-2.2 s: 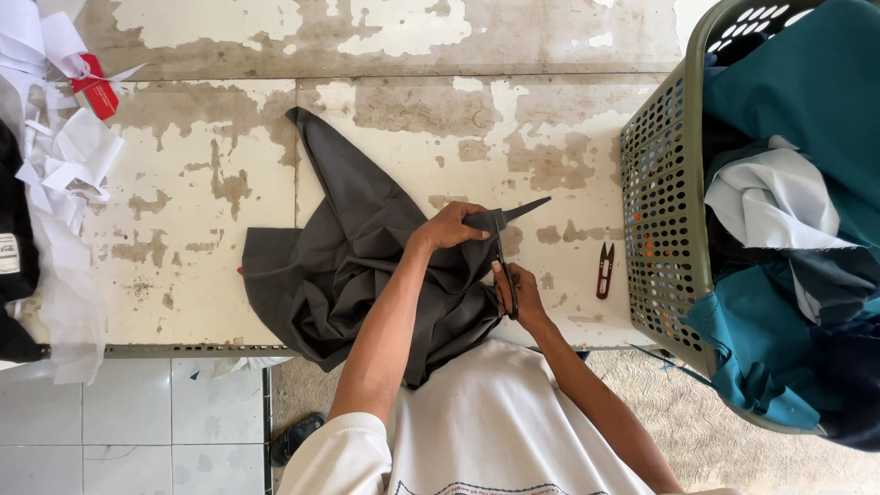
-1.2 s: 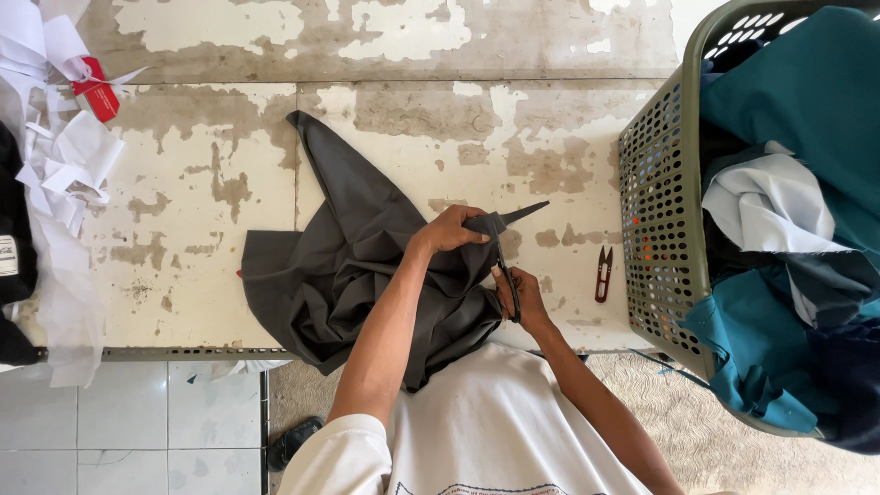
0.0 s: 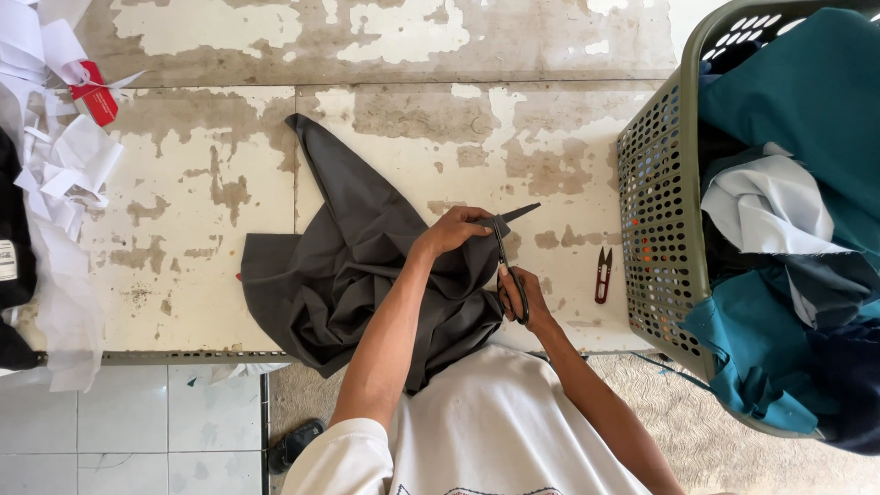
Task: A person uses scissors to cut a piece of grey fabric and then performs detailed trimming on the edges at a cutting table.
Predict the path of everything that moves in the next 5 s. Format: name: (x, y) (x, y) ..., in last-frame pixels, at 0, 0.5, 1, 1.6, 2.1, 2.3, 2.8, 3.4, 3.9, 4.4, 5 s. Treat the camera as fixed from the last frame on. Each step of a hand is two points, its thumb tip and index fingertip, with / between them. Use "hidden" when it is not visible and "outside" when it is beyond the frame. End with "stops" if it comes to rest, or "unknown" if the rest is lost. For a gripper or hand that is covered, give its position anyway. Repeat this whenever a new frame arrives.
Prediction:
black scissors: (509, 274) (509, 274) (507, 274) (506, 274) (505, 274) (505, 272) (528, 268) (505, 273) (503, 274) (502, 274) (517, 275)
left hand: (497, 231)/(502, 224) (493, 235)/(502, 219) (494, 237)/(501, 218) (498, 235)/(504, 218) (496, 234)/(501, 217) (496, 233)/(502, 217) (489, 222)/(492, 206) (487, 216)/(493, 200) (486, 219)/(492, 201) stops
right hand: (501, 263)/(497, 287) (498, 265)/(498, 288) (495, 263)/(497, 289) (496, 262)/(496, 287) (495, 263)/(496, 287) (494, 263)/(495, 287) (511, 263)/(517, 277) (493, 269)/(496, 287) (492, 271)/(496, 289) (492, 271)/(496, 290) (504, 265)/(508, 283)

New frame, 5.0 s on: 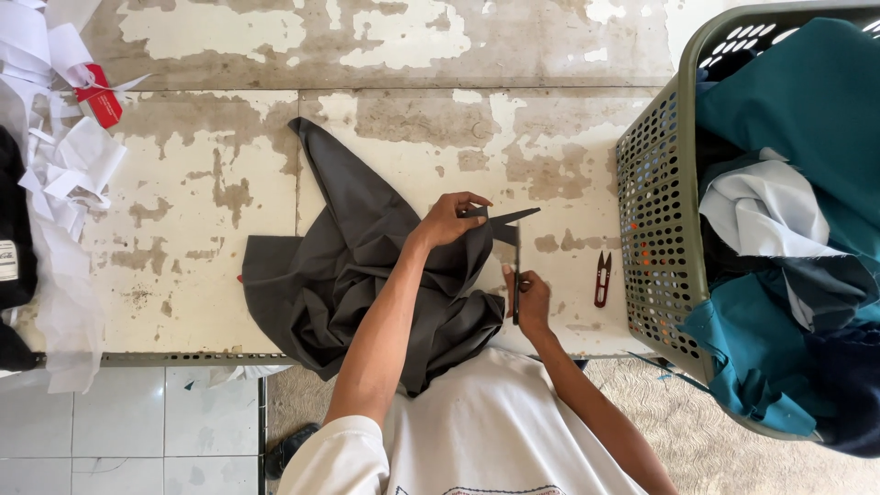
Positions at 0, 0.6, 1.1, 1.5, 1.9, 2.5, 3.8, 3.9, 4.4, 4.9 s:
large grey fabric piece: (362, 275) (364, 275) (365, 277) (358, 278) (353, 277) (354, 276) (422, 242) (435, 244) (463, 239) (450, 244)
black scissors: (517, 278) (555, 281) (548, 280) (508, 346) stops
small grey fabric scrap: (505, 226) (502, 227) (502, 227) (494, 225) (503, 246) (605, 264) (597, 275) stops
left hand: (483, 219)/(487, 202) (461, 238)/(455, 236) (464, 293)/(440, 263) (440, 278)/(412, 258) (426, 277)/(378, 251) (420, 286)/(383, 255) (432, 233)/(422, 213) (430, 224)/(424, 198) (441, 218)/(418, 191) (401, 214)/(420, 231)
right hand: (504, 268)/(508, 286) (544, 279)/(563, 286) (553, 263)/(565, 263) (499, 237)/(494, 211) (514, 245)/(512, 242) (607, 271)/(610, 274) (502, 235)/(515, 222) (494, 228)/(497, 220) (523, 204)/(520, 189) (501, 214)/(505, 223)

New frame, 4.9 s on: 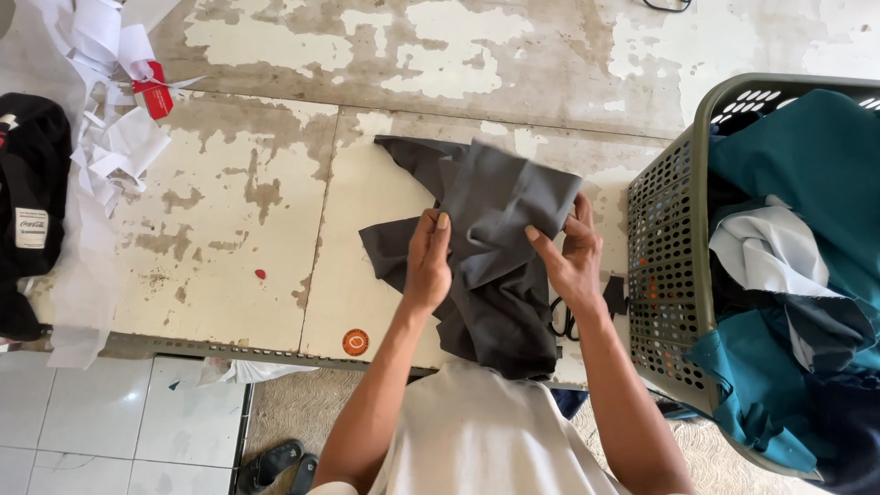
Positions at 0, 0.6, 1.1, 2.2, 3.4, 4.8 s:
red thread snips: hidden hidden hidden (609, 319) (582, 321) (569, 254)
left hand: (440, 217)/(454, 236) (447, 234)/(428, 242) (457, 225)/(432, 216) (490, 232)/(486, 218) (499, 228)/(478, 222) (510, 252)/(508, 257)
right hand: (532, 226)/(534, 236) (489, 278)/(481, 246) (509, 263)/(502, 267) (608, 319)/(619, 324) (584, 337)/(577, 341) (521, 244)/(522, 245)

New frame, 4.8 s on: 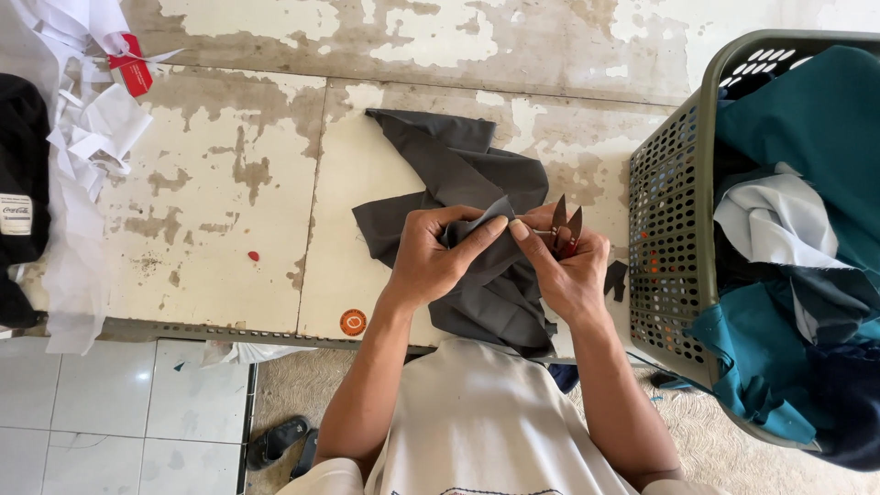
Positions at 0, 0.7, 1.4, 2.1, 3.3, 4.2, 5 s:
large grey fabric piece: (476, 242) (477, 237) (478, 236) (478, 237) (479, 240) (473, 231) (469, 225)
red thread snips: (565, 228) (584, 220) (579, 213) (622, 203) (564, 227) (567, 214) (519, 242)
left hand: (503, 228)/(501, 233) (497, 222)/(500, 220) (498, 227)/(501, 226) (491, 212)/(494, 210) (497, 210)/(497, 213) (508, 229)/(494, 210) (500, 228)/(488, 210)
right hand: (515, 219)/(516, 220) (535, 214)/(531, 215) (533, 205)/(532, 215) (575, 194)/(568, 205) (514, 229)/(513, 232) (553, 214)/(523, 209) (532, 250)/(518, 224)

